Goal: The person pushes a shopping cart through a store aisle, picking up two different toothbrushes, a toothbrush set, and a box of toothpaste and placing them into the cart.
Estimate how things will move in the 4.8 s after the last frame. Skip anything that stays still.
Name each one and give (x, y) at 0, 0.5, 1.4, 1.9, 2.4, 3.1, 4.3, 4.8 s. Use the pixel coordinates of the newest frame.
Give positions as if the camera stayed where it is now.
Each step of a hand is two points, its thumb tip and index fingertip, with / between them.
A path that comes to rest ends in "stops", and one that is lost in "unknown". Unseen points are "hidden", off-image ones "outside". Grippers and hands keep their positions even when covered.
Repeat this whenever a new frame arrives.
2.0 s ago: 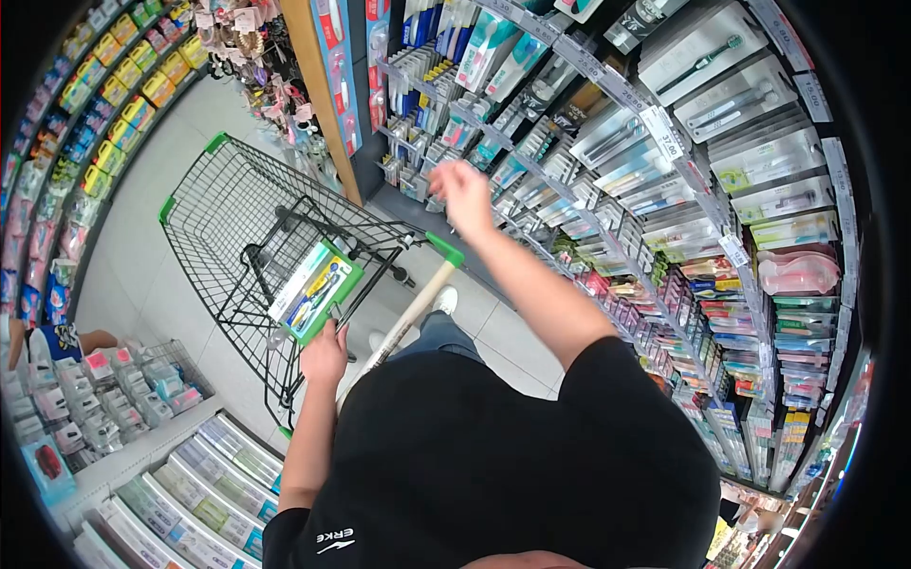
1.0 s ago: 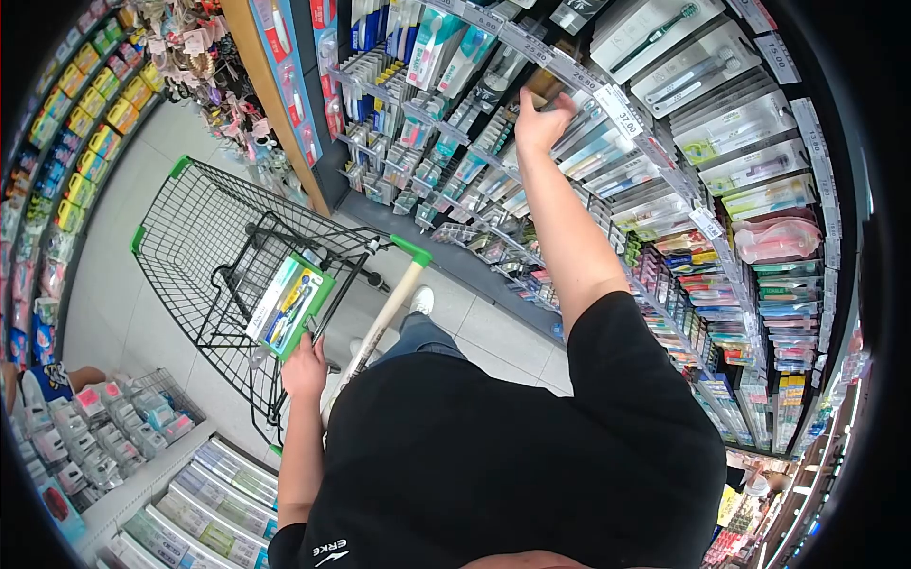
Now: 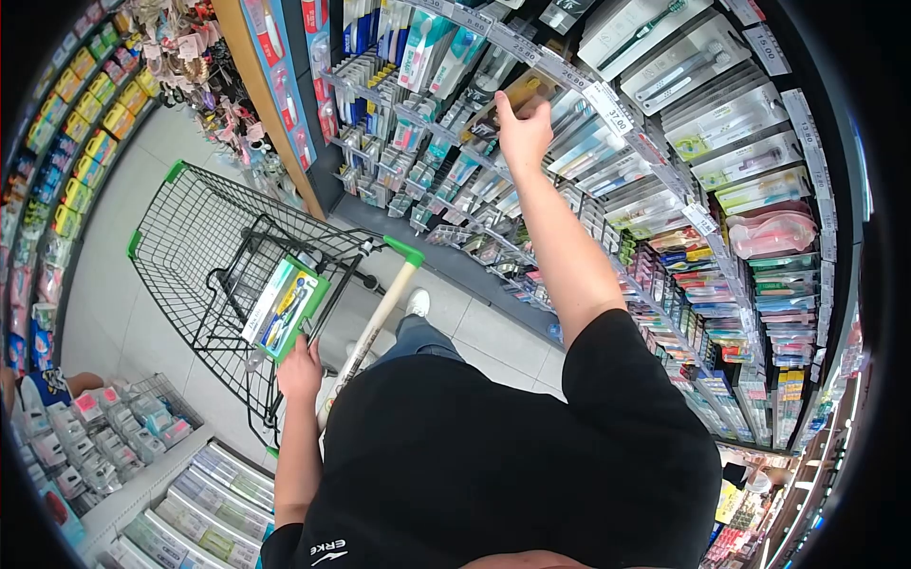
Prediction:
shopping cart with green trim: (252, 284) (256, 288) (250, 301) (255, 303) (255, 302) (267, 296) (368, 376) (365, 373)
gold and black toothbrush pack: (508, 107) (466, 139) (267, 314) (273, 314) (297, 332) stops
left hand: (315, 341)/(304, 344) (316, 341)/(304, 344) (275, 347)/(255, 335) (272, 343)/(259, 330) (295, 340)/(286, 346) (326, 348)/(316, 364) (393, 410)/(376, 424) (415, 421)/(395, 431)
right hand: (498, 95)/(525, 107) (461, 127)/(476, 135) (346, 302)/(360, 296) (347, 304)/(366, 302) (350, 302)/(368, 302) (372, 319)/(388, 323) (455, 389)/(455, 385) (527, 353)/(521, 351)

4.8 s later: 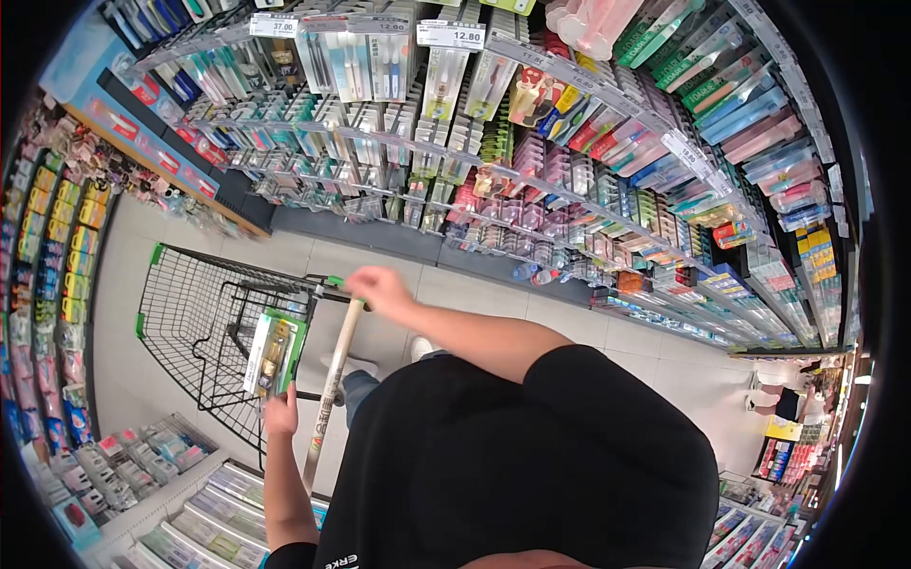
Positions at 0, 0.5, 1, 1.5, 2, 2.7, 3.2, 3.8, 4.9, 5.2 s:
white and lime toothbrush pack: (488, 85) (488, 85) (489, 80) (433, 100) (353, 234) (264, 347) (278, 362) (280, 356) (462, 184) (479, 153)
left hand: (292, 383)/(290, 399) (295, 379)/(293, 397) (295, 379)/(294, 397) (297, 380)/(295, 397) (270, 378)/(260, 368) (241, 395)/(251, 384) (256, 399)/(268, 396) (263, 389)/(270, 396) (308, 358)/(300, 358) (308, 355)/(304, 358)
right hand: (348, 285)/(347, 286) (468, 119)/(471, 118) (456, 61)/(466, 59) (451, 71)/(459, 72) (380, 206)/(382, 207) (333, 333)/(337, 327) (338, 333)/(344, 331) (337, 333)/(343, 331) (458, 199)/(451, 189) (478, 164)/(475, 153)

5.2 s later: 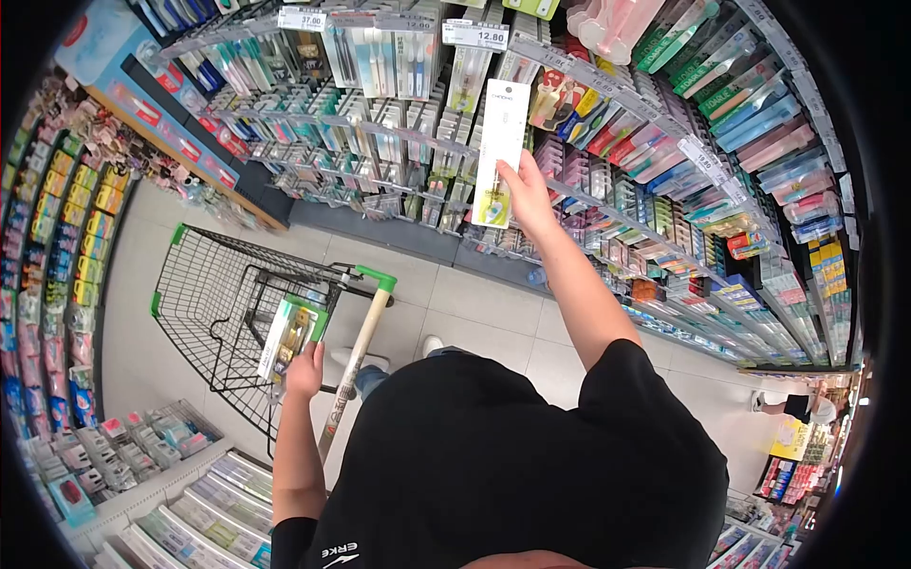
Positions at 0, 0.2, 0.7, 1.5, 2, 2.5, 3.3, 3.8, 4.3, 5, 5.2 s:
shopping cart with green trim: (260, 324) (258, 327) (259, 328) (261, 327) (264, 346) (275, 350) (288, 320) (278, 324) (284, 325) (258, 309) (249, 300)
gold and black toothbrush pack: (293, 339) (293, 339) (293, 339) (293, 339) (293, 339) (313, 355) (296, 341) (372, 288) (544, 252) (554, 255) (532, 235)
white and lime toothbrush pack: (500, 152) (490, 127) (473, 107) (508, 87) stops
left hand: (321, 345)/(316, 348) (320, 344)/(317, 347) (322, 343)/(317, 347) (323, 344)/(317, 349) (329, 359)/(324, 358) (310, 380)/(308, 379) (308, 365)/(295, 361) (393, 309)/(393, 308) (352, 355)/(342, 357) (316, 320)/(305, 332) (299, 316)/(292, 331)
right hand: (498, 162)/(496, 151) (488, 133)/(488, 122) (472, 101)/(471, 96) (420, 173)/(419, 169) (369, 333)/(373, 327) (381, 335)/(389, 327) (373, 338)/(376, 327) (418, 326)/(407, 286) (532, 325)/(522, 271) (539, 306)/(542, 281) (523, 287)/(526, 267)

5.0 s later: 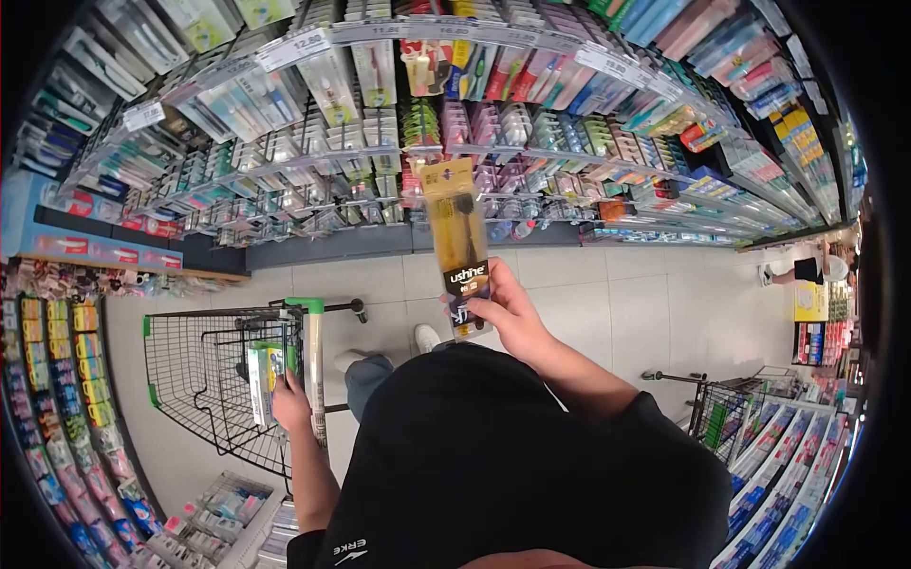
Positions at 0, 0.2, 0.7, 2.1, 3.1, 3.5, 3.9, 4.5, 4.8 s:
shopping cart with green trim: (235, 381) (224, 376) (187, 375) (163, 367) (163, 345) (165, 347) (170, 348) (172, 358) (172, 368)
gold and black toothbrush pack: (458, 248) (427, 236) (250, 226) (161, 168) (147, 166) (156, 151) (167, 140) stops
left hand: (288, 370)/(286, 382) (273, 372)/(274, 386) (239, 366)/(242, 376) (217, 367)/(219, 376) (219, 362)/(221, 368) (222, 361)/(225, 367) (222, 358)/(225, 364) (221, 355)/(225, 362) (232, 360)/(238, 366)
right hand: (467, 302)/(463, 273) (444, 288)/(441, 264) (276, 249)/(277, 236) (172, 189)/(178, 170) (161, 189)/(166, 170) (166, 176)/(174, 157) (175, 160)/(183, 147) (203, 276)/(199, 272) (246, 343)/(256, 331)

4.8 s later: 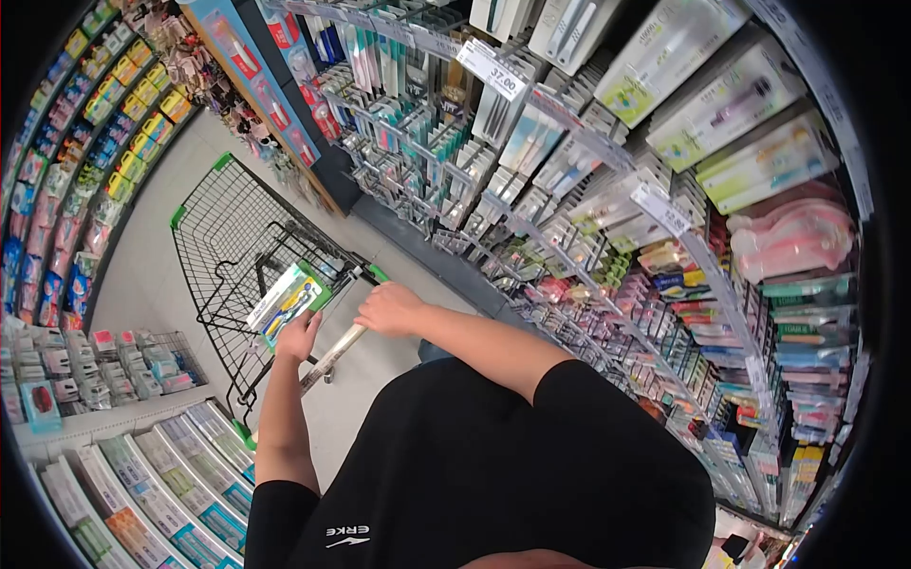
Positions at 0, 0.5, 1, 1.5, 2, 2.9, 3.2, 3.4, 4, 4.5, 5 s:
shopping cart with green trim: (259, 277) (288, 316) (332, 350) (388, 370) (426, 382) (442, 473) (442, 482) (444, 486) (451, 504) stops
yellow and blue toothbrush twin pack: (290, 306) (290, 306) (290, 306) (290, 306) (290, 306) (290, 306) (448, 454) (448, 444) (449, 457) (453, 476) (507, 479)
left hand: (319, 315)/(313, 316) (342, 343)/(338, 339) (388, 373)/(379, 376) (427, 392)/(416, 396) (452, 403)/(443, 396) (501, 458)/(485, 451) (471, 452)/(458, 446) (439, 462)/(430, 453) (439, 477)/(430, 464) (446, 501)/(430, 491) (512, 503)/(499, 496)
right hand: (357, 324)/(370, 318) (390, 360)/(406, 357) (438, 384)/(447, 379) (488, 407)/(488, 401) (522, 414)/(521, 409) (538, 459)/(544, 453) (546, 469)/(552, 464) (548, 475)/(552, 470) (537, 493)/(538, 488) (530, 498)/(531, 494) (520, 505)/(520, 488)

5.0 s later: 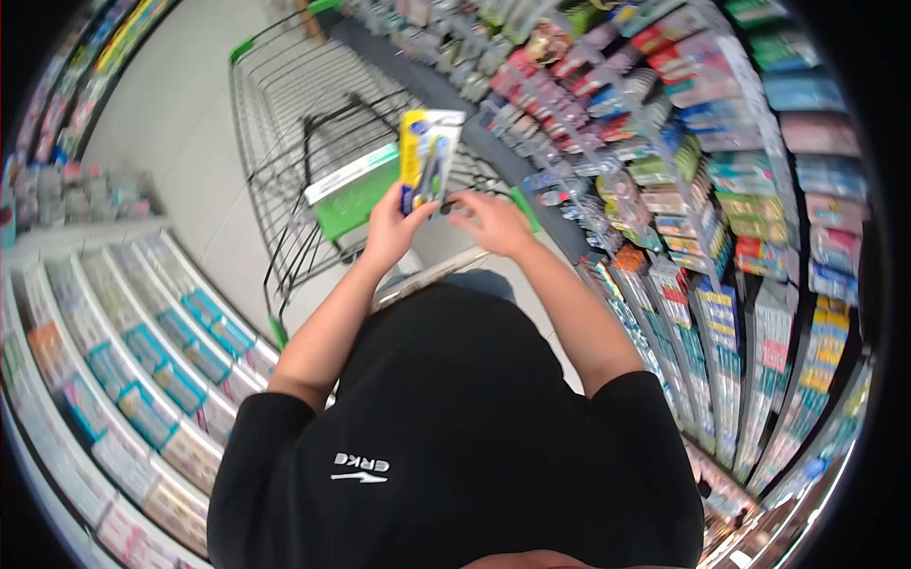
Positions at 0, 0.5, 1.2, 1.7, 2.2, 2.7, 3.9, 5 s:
shopping cart with green trim: (342, 164) (342, 164) (354, 126) (351, 109) (329, 84) (333, 69) (343, 64) (331, 75)
yellow and blue toothbrush twin pack: (428, 159) (452, 151) (679, 243) (684, 211) (651, 103) (641, 40) (639, 10) hidden
left hand: (437, 205)/(419, 197) (468, 204)/(462, 190) (484, 242)/(464, 233) (480, 183)/(457, 182) (395, 186)/(374, 192) (390, 171)/(371, 179) (403, 166)/(385, 170) (379, 169)/(360, 174)
right hand: (450, 221)/(453, 203) (472, 206)/(469, 189) (666, 273)/(671, 251) (665, 240)/(670, 227) (644, 126)/(645, 118) (639, 61)/(638, 57) (633, 28)/(640, 30) (721, 196)/(725, 197)

